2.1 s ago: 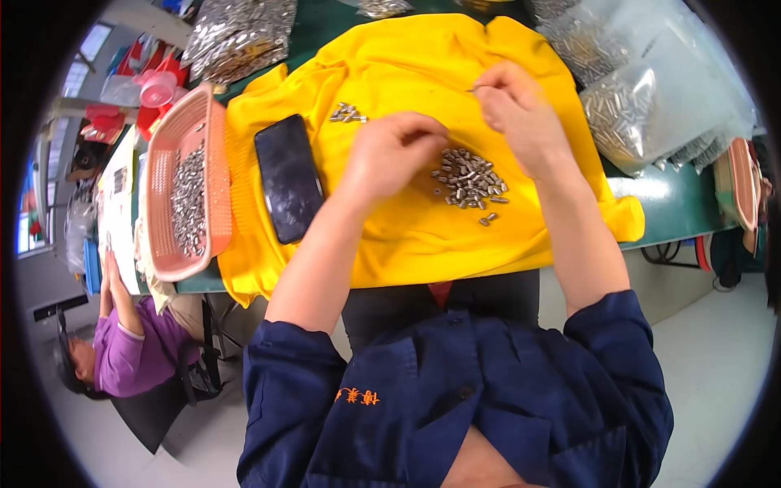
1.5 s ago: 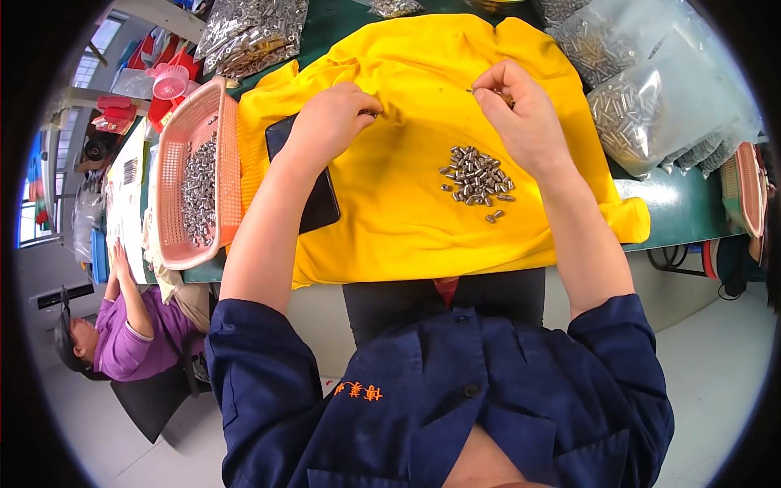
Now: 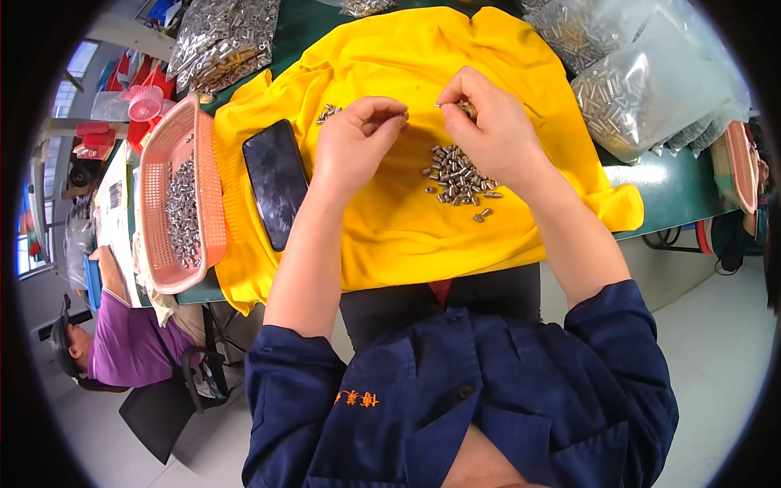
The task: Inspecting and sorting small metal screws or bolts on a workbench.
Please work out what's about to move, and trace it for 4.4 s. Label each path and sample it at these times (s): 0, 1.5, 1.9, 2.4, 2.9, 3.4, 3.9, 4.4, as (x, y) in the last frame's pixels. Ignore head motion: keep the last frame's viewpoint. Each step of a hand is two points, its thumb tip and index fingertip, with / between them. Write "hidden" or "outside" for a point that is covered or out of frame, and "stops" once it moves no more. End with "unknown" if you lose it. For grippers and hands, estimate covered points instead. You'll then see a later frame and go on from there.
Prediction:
thin metal gauge pin tool: (441, 105) (455, 88) (443, 91) (435, 114) (435, 110) (436, 106) (435, 115) (443, 95)
small silver metal fastener: hidden hidden hidden (423, 116) (422, 117) (421, 118) (425, 116) (406, 110)
left hand: (403, 121)/(405, 112) (431, 156)/(440, 142) (340, 119)/(343, 112) (415, 119)/(419, 107) (421, 126)/(422, 117) (412, 121)/(417, 110) (409, 118)/(413, 106) (405, 123)/(407, 113)
right hand: (448, 110)/(450, 106) (462, 86)/(459, 86) (452, 92)/(451, 91) (447, 114)/(446, 111) (444, 123)/(446, 120) (450, 108)/(450, 103) (445, 113)/(444, 111) (453, 94)/(450, 94)

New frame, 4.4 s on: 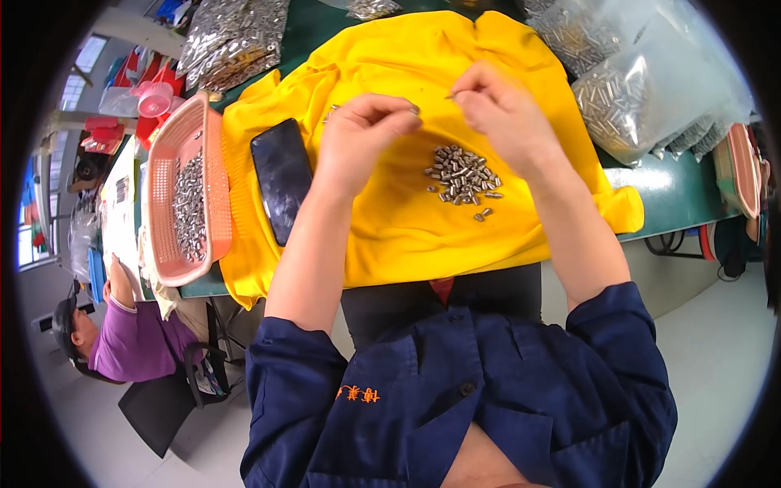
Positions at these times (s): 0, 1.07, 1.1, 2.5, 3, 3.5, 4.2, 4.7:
thin metal gauge pin tool: (451, 96) (446, 101) (444, 104) (437, 124) (438, 122) (439, 118) (435, 126) (441, 115)
small silver metal fastener: hidden (384, 105) (391, 107) (431, 125) (420, 123) (407, 120) (427, 126) hidden
left hand: (414, 123)/(416, 113) (375, 112)/(377, 104) (381, 113)/(384, 105) (424, 129)/(426, 119) (424, 136)/(426, 121) (404, 127)/(404, 112) (417, 132)/(419, 118) (419, 138)/(420, 127)
right hand: (461, 96)/(458, 95) (456, 101)/(455, 100) (454, 104)/(454, 103) (448, 126)/(450, 121) (440, 129)/(440, 122) (454, 113)/(455, 112) (445, 128)/(451, 121) (443, 136)/(443, 129)

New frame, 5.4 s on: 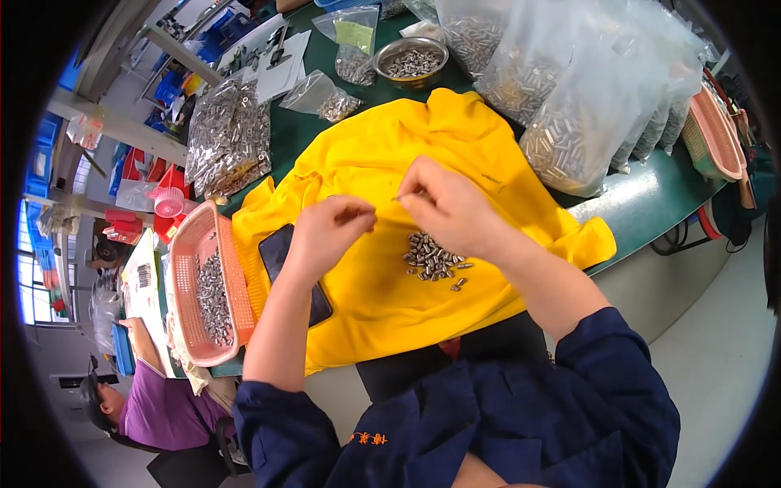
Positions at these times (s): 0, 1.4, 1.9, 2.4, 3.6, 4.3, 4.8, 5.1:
thin metal gauge pin tool: (399, 198) (444, 148) (429, 155) (411, 175) hidden (407, 191) (404, 201) (403, 209)
left hand: (363, 216)/(362, 209) (375, 192)/(377, 186) (330, 97)/(328, 83) (324, 212)/(323, 209) (398, 212)/(399, 202) (391, 209)/(395, 195) (384, 207)/(387, 196) (391, 209)/(393, 199)
right hand: (410, 196)/(413, 191) (442, 162)/(443, 158) (435, 158)/(436, 154) (420, 179)/(422, 173) (411, 210)/(412, 204) (417, 189)/(419, 185) (411, 200)/(411, 197) (410, 207)/(412, 202)

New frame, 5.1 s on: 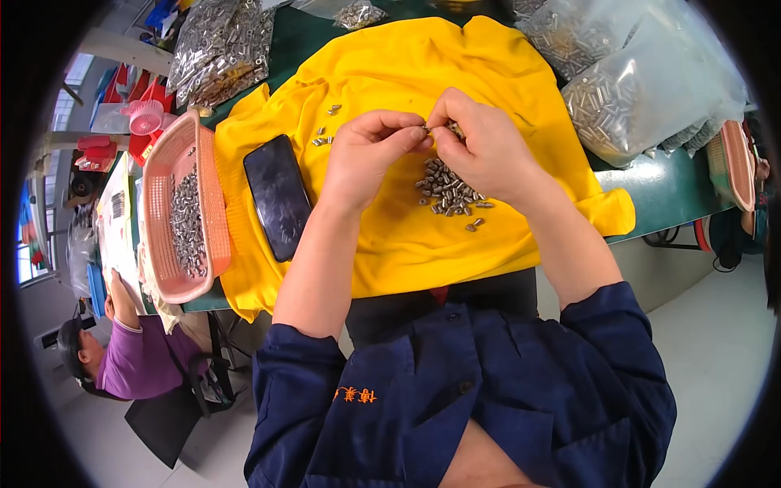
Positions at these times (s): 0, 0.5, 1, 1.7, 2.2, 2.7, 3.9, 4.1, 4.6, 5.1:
thin metal gauge pin tool: (430, 131) (428, 130) (431, 130) (436, 137) (486, 93) (443, 103) (428, 112) (425, 109) (430, 129) (439, 118)
left hand: (413, 129)/(416, 119) (414, 127)/(419, 115) (418, 133)/(421, 123) (426, 140)/(418, 131) (322, 90)/(322, 95) outside (334, 109)/(332, 109) (343, 99)/(342, 93) (410, 136)/(415, 121) (395, 135)/(397, 123)
right hand: (439, 130)/(442, 125) (439, 128)/(440, 121) (441, 129)/(441, 126) (448, 140)/(448, 133) (483, 101)/(482, 99) (455, 110)/(456, 105) (438, 118)/(438, 112) (440, 112)/(440, 107) (441, 130)/(441, 125) (451, 116)/(453, 113)

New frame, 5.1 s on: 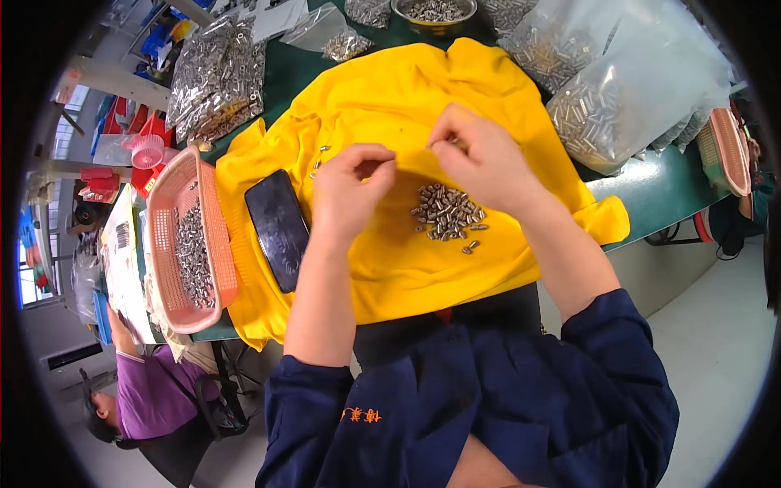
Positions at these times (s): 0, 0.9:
right hand: (440, 143)/(442, 140) (431, 155)/(433, 153)

